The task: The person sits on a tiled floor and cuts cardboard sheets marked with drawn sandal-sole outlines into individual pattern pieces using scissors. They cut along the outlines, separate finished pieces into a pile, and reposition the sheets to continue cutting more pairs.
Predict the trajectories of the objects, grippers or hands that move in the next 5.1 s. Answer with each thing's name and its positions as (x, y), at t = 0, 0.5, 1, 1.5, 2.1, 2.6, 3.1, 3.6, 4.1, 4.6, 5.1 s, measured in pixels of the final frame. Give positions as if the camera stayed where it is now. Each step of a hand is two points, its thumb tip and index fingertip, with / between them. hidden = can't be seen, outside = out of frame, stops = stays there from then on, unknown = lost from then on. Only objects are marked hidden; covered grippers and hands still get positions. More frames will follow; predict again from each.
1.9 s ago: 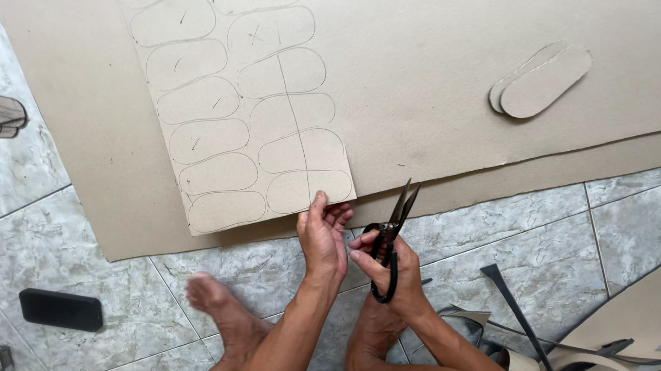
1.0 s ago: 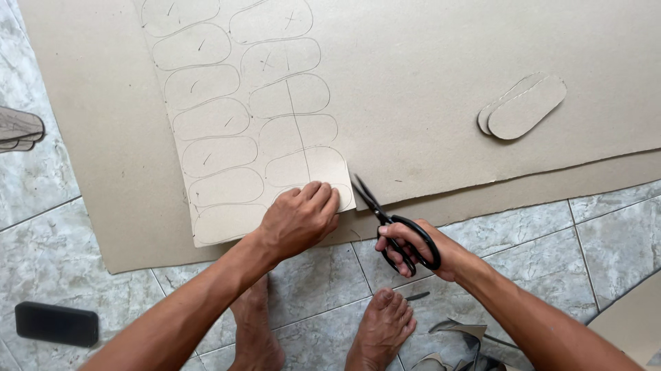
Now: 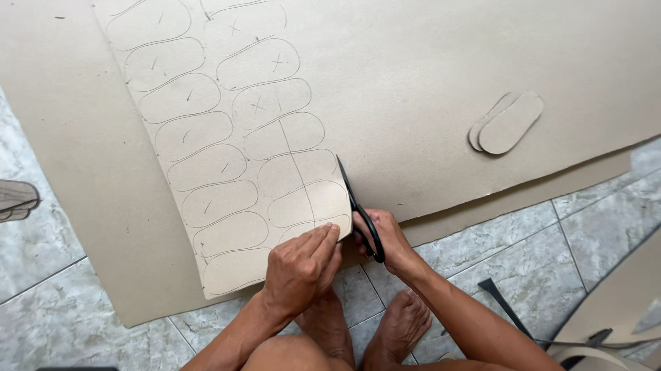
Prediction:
black scissors: (358, 210) (368, 205) (354, 194) (344, 173) (330, 129) (327, 123) (320, 107) (307, 70) (298, 37) outside outside
cardboard sheet with drawn sole outlines: (227, 139) (232, 142) (234, 132) (233, 129) (225, 114) (227, 115) (222, 104) (193, 50) (179, 8) outside (191, 30)
left hand: (335, 244)/(335, 226) (330, 241)/(336, 208) (315, 231)/(318, 203) (315, 232)/(317, 201) (296, 228)/(301, 189) (336, 171)/(304, 133) (319, 160)/(310, 163) (275, 147)/(269, 152) (258, 146)/(260, 130) (214, 171)/(227, 129) (274, 102)/(269, 98)
right hand: (353, 213)/(355, 234) (364, 209)/(368, 233) (351, 198)/(355, 217) (339, 170)/(332, 184) (327, 126)/(328, 149) (319, 122)/(331, 146) (316, 106)/(327, 131) (301, 67)/(312, 97) (291, 37)/(304, 66) outside/(292, 25) outside

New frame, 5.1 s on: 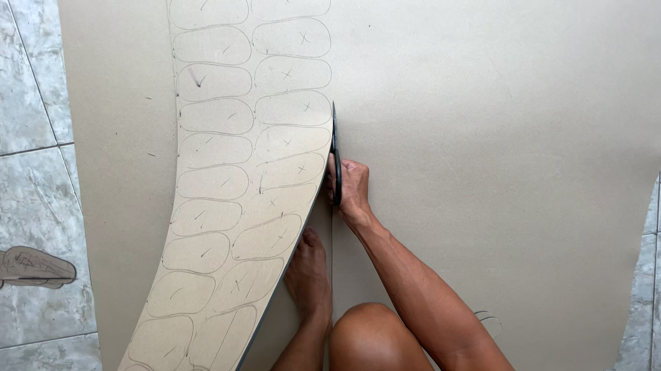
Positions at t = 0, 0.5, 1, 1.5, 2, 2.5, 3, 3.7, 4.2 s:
black scissors: (337, 155) (337, 146) (335, 151) (335, 132) (335, 94) (336, 55) (337, 40) (338, 22) (362, 44)
cardboard sheet with drawn sole outlines: (251, 170) (250, 141) (253, 135) (251, 128) (246, 102) (238, 55) (232, 76) (228, 70) (248, 38)
left hand: (299, 249)/(296, 241) (286, 256)/(271, 196) (309, 197)/(308, 155) (311, 183)/(308, 151) (291, 177)/(297, 140) (280, 164)/(280, 118) (263, 225)/(267, 180) (262, 221)/(267, 178) (321, 77)/(294, 46)
right hand: (330, 153)/(335, 179) (330, 146)/(332, 172) (328, 152)/(331, 175) (329, 131)/(330, 158) (331, 94)/(333, 121) (331, 52)/(330, 81) (329, 35)/(329, 68) (329, 23)/(330, 54) (349, 46)/(350, 68)

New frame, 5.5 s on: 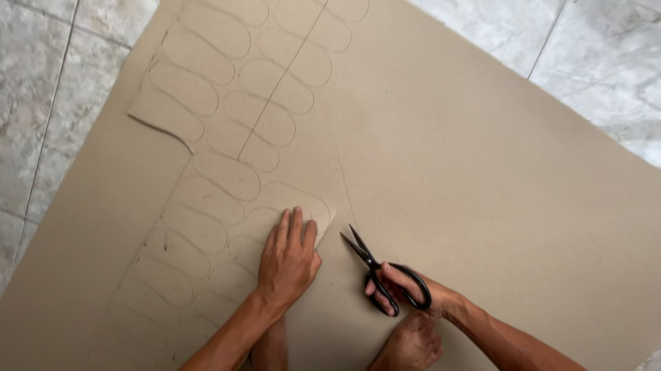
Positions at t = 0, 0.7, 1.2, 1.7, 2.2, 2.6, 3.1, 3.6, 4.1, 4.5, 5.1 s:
black scissors: (378, 270) (365, 244) (369, 239) (363, 229) (362, 222) (357, 220) (350, 216) (342, 215) (327, 206) (329, 207) (389, 208)
left hand: (314, 250)/(311, 221) (314, 257)/(315, 238) (317, 248)/(315, 224) (315, 254)/(316, 232) (314, 255)/(315, 232) (310, 253)/(312, 231) (306, 258)/(306, 232) (303, 257)/(303, 234) (298, 261)/(299, 236) (303, 260)/(302, 238) (281, 313)/(265, 265)
right hand: (385, 258)/(370, 294) (359, 241)/(364, 268) (363, 251)/(384, 263) (355, 243)/(385, 254) (358, 239)/(384, 248) (352, 235)/(376, 244) (346, 231)/(360, 238) (340, 226)/(352, 234) (322, 213)/(348, 230) (329, 217)/(346, 229) (371, 217)/(392, 235)

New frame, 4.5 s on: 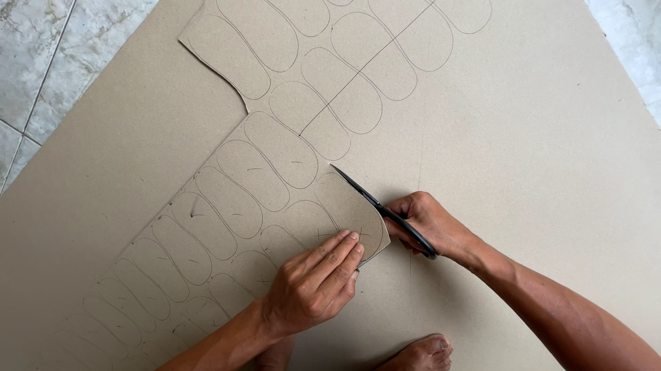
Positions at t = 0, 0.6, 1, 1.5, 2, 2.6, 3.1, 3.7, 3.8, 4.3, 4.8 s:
black scissors: (382, 210) (457, 236) (365, 259) (316, 217) (303, 201) (301, 196) (305, 195) (334, 179) (330, 181) (352, 159) (363, 148)
cardboard sheet with drawn sole outlines: (260, 216) (261, 219) (254, 222) (260, 179) (263, 156) (260, 162) (258, 164) (252, 164) (254, 164) (262, 146) (274, 167)
left hand: (350, 270)/(357, 247) (301, 308)/(298, 256) (249, 294)/(264, 258) (219, 266)/(233, 254) (169, 213)/(197, 204) (170, 215)/(199, 208) (180, 217)/(205, 214) (157, 226)/(189, 218) (160, 226)/(190, 210) (164, 226)/(185, 213) (230, 272)/(265, 198)
right hand: (380, 223)/(395, 240) (436, 241)/(448, 264) (355, 259)/(349, 283) (316, 207)/(294, 224) (304, 192)/(278, 213) (305, 190)/(274, 208) (311, 187)/(277, 200) (338, 173)/(306, 186) (337, 169)/(306, 185) (361, 144)/(324, 167) (361, 143)/(338, 183)

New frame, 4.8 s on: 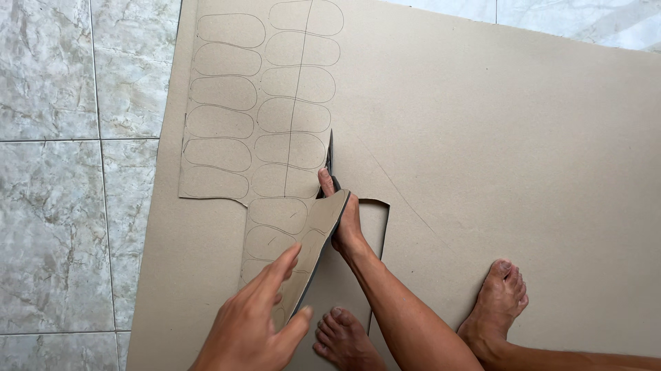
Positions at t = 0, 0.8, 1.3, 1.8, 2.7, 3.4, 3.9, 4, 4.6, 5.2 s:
black scissors: (329, 173) (329, 175) (329, 160) (338, 139) (342, 110) (344, 84) (344, 70) (344, 64) (350, 38) (354, 88)
cardboard sheet with drawn sole outlines: (281, 222) (273, 216) (269, 211) (275, 214) (269, 208) (263, 199) (253, 199) (253, 201) (250, 198) (282, 207)
left hand: (301, 307)/(290, 245) (296, 237)/(299, 189) (288, 238)/(290, 191) (292, 252)/(292, 199) (268, 274)/(258, 230) (255, 281)/(239, 232) (252, 291)/(233, 239) (250, 293)/(231, 243) (250, 294)/(228, 252) (281, 266)/(260, 241)
right hand: (325, 171)/(332, 207) (322, 163)/(320, 196) (320, 150)/(323, 185) (329, 127)/(326, 157) (330, 93)/(329, 127) (335, 65)/(333, 98) (331, 52)/(332, 93) (334, 42)/(333, 81) (337, 18)/(339, 56) (338, 85)/(344, 109)

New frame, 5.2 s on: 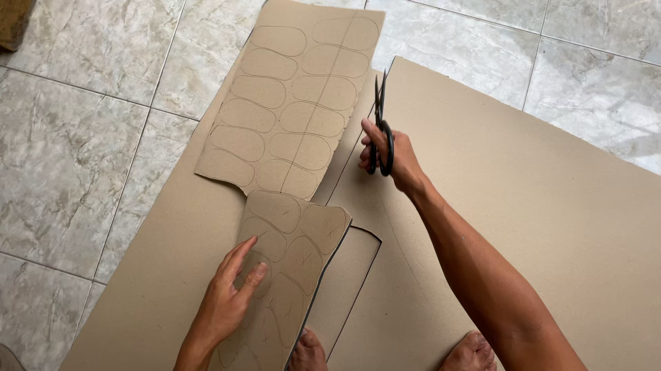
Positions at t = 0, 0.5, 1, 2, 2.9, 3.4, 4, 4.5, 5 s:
black scissors: (380, 128) (324, 153) (390, 127) (259, 202) (252, 176) (262, 154) (270, 151) (282, 139) (301, 110)
cardboard sheet with drawn sole outlines: (284, 211) (271, 214) (290, 206) (306, 183) (294, 170) (295, 165) (296, 151) (301, 136) (308, 123)
left hand: (264, 264)/(254, 237) (211, 293)/(200, 305) (214, 264)/(194, 244) (243, 122)/(246, 134) (242, 116)/(245, 127) (239, 120)/(241, 128) (241, 113)/(244, 125) (242, 98)/(249, 110) (241, 71)/(249, 84)
right hand: (367, 121)/(367, 144) (303, 174)/(310, 176) (369, 134)/(383, 143) (268, 190)/(242, 218) (246, 163)/(236, 186) (251, 148)/(242, 162) (261, 146)/(249, 156) (277, 133)/(264, 144) (296, 105)/(286, 115)

